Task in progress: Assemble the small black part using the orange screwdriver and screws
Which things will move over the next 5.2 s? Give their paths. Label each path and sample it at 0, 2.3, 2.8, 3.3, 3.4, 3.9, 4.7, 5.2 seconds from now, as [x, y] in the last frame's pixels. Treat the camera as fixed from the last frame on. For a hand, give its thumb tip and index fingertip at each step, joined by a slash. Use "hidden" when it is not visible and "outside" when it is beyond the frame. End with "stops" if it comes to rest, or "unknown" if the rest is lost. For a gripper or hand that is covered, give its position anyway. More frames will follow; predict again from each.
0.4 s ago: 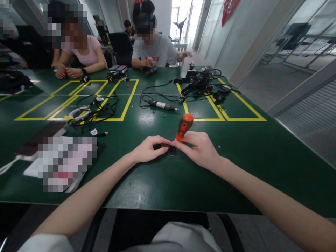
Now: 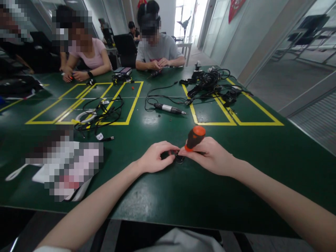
orange and black screwdriver: [194, 139] hidden hidden hidden hidden [195, 134] [184, 129] [177, 126]
small black part: [173, 154] hidden hidden hidden [183, 158] [191, 159] [190, 159] [185, 154]

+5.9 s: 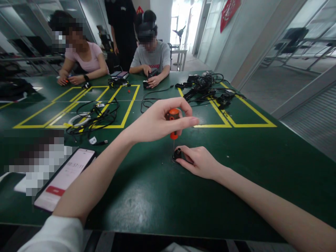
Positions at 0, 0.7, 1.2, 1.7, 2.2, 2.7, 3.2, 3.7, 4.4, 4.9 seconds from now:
orange and black screwdriver: [174, 126] [180, 129] [176, 134] [178, 135] [177, 134] [178, 134] [178, 134] [178, 134] [177, 136] [176, 137]
left hand: [200, 123]/[187, 121] [188, 130]/[185, 127] [181, 132]/[196, 128] [183, 130]/[202, 124] [181, 130]/[200, 126] [182, 127]/[200, 123] [182, 130]/[197, 125] [182, 128]/[200, 123] [181, 134]/[203, 125] [181, 134]/[204, 126]
right hand: [176, 159]/[175, 153] [176, 159]/[177, 155] [177, 159]/[178, 156] [176, 160]/[177, 156] [175, 162]/[176, 155] [174, 164]/[179, 156] [175, 163]/[180, 158] [175, 160]/[175, 155] stops

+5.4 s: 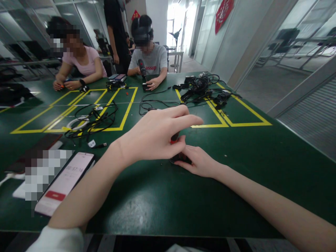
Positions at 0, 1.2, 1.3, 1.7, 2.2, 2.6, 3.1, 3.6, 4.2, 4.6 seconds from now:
orange and black screwdriver: [175, 138] [175, 139] [175, 138] [174, 138] [173, 135] [171, 132] [170, 129] [166, 126] [164, 125] [167, 127]
left hand: [181, 134]/[200, 126] [182, 135]/[203, 123] [181, 133]/[206, 119] [178, 132]/[204, 119] [176, 131]/[205, 116] [177, 130]/[198, 119] [185, 108]/[187, 130] [168, 111]/[180, 118] [166, 105]/[169, 117] [169, 110]/[170, 121]

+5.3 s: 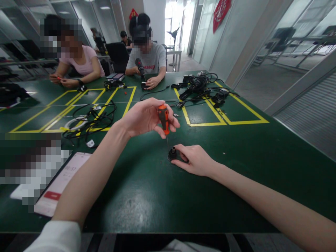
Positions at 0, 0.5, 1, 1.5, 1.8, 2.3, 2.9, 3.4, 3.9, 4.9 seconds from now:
orange and black screwdriver: [164, 122] [165, 126] [167, 124] [166, 127] [167, 124] [169, 122] [171, 126] [171, 127] [171, 127] [169, 123]
left hand: [167, 99]/[169, 121] [175, 117]/[168, 120] [175, 103]/[176, 123] [179, 117]/[170, 121] [175, 106]/[176, 125] [176, 101]/[180, 123] [176, 118]/[180, 126] [176, 116]/[183, 122] [175, 114]/[179, 127] [172, 102]/[174, 127]

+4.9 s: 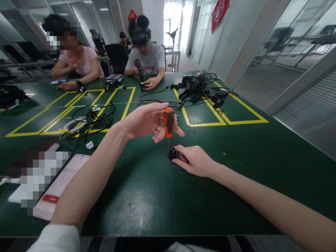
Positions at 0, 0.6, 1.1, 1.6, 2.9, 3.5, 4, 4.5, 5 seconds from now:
orange and black screwdriver: [169, 124] [167, 125] [172, 131] [177, 130] [174, 127] [172, 136] [164, 129] [166, 131] [170, 130]
left hand: [171, 103]/[174, 128] [171, 103]/[172, 129] [186, 122]/[180, 131] [181, 129]/[178, 127] [175, 131]/[186, 129] [174, 135]/[181, 133] [168, 134]/[171, 130] [167, 138]/[171, 134] [179, 137]/[179, 127]

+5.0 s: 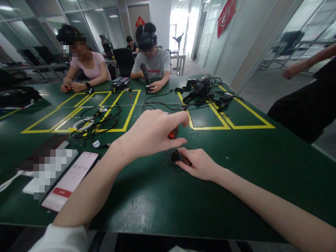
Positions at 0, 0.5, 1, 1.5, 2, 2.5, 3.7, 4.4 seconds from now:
left hand: [182, 139]/[183, 129] [177, 135]/[187, 133] [176, 134]/[188, 131] [178, 135]/[189, 131] [178, 131]/[188, 130] [181, 130]/[190, 128] [179, 131]/[191, 128] [180, 130]/[194, 126]

